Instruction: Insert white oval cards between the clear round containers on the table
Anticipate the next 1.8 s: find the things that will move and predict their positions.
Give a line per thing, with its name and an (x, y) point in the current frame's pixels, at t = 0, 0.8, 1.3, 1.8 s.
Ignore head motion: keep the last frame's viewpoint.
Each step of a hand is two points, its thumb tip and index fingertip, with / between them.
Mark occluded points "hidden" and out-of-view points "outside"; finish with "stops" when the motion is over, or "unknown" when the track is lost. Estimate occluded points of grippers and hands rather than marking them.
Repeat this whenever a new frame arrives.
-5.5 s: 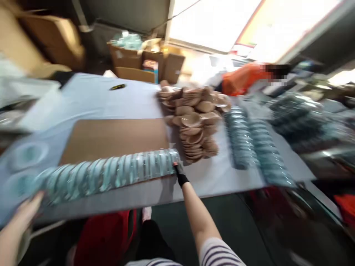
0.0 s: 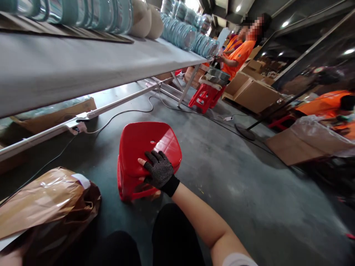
right hand: (138, 179)/(138, 159) (141, 180)/(139, 159) (139, 181)/(139, 160) (142, 172)/(140, 157)

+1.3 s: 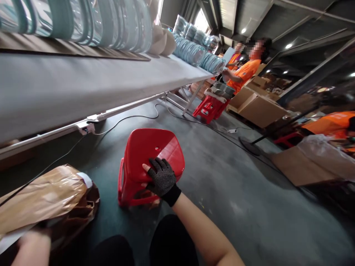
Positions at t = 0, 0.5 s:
right hand: (141, 186)/(143, 165) (145, 178)/(144, 162)

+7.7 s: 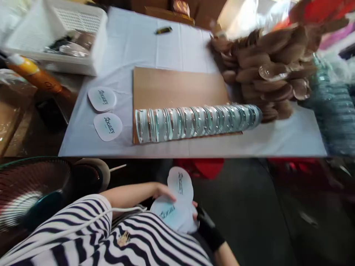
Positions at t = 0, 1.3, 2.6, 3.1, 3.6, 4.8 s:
stack of white oval cards: (174, 213) (209, 217) (94, 93) (100, 90) (98, 88) (98, 91)
single white oval card: (180, 183) (200, 163) (83, 79) (107, 76) (129, 78) (134, 71)
left hand: (178, 202)/(179, 203) (206, 193)/(207, 178) (96, 101)/(86, 96) (99, 108)/(78, 97) (119, 106)/(120, 91) (79, 92)/(76, 91)
right hand: (192, 204)/(187, 196) (231, 188)/(207, 174) (101, 97)/(107, 101) (154, 111)/(153, 114) (146, 107)/(143, 102) (107, 90)/(113, 94)

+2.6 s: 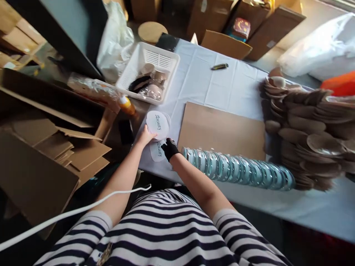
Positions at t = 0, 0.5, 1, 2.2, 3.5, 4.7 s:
single white oval card: (158, 123) (174, 125) (186, 124) (192, 119) (189, 120) (185, 155)
left hand: (158, 135)/(150, 126) (159, 141)/(148, 130) (170, 140)/(174, 127) (147, 123)/(144, 119) (170, 139)/(174, 134) (188, 156)/(186, 146)
right hand: (164, 137)/(165, 137) (199, 160)/(197, 159) (193, 152)/(190, 144) (168, 130)/(170, 131) (189, 126)/(197, 118) (188, 153)/(188, 153)

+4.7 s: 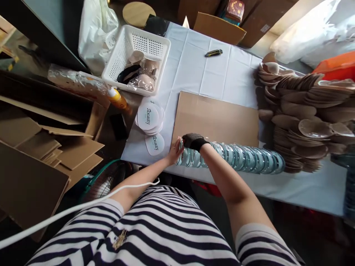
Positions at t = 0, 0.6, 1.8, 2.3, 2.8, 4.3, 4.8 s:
row of clear round containers: (231, 157) (231, 157) (230, 157) (230, 156) (228, 156) (221, 154) (219, 153)
left hand: (184, 146)/(182, 137) (183, 146)/(181, 136) (203, 159)/(205, 146) (202, 159)/(203, 146) (214, 164)/(213, 147) (222, 163)/(222, 147) (232, 164)/(232, 149)
right hand: (184, 144)/(184, 143) (185, 167)/(184, 167) (207, 146)/(206, 144) (202, 172)/(199, 170) (218, 148)/(216, 146) (224, 170)/(219, 168) (237, 150)/(233, 148)

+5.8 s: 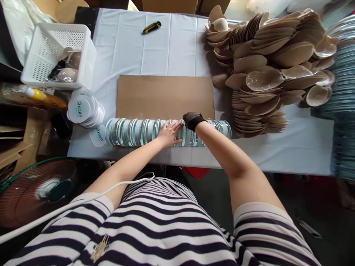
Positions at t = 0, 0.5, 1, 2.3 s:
left hand: (182, 140)/(183, 125) (187, 140)/(188, 125) (195, 138)/(194, 124) (205, 142)/(207, 126)
right hand: (185, 124)/(186, 122) (194, 142)/(193, 143) (199, 132)/(196, 131) (208, 154)/(207, 154)

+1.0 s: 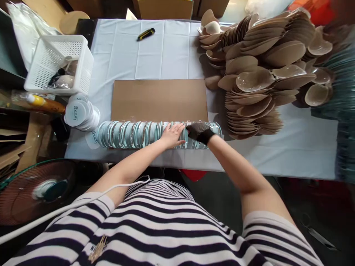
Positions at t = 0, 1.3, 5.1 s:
row of clear round containers: (159, 135) (157, 135) (141, 135)
left hand: (185, 139)/(184, 125) (194, 143)/(197, 127) unknown
right hand: (188, 133)/(187, 132) (200, 155)/(199, 155) unknown

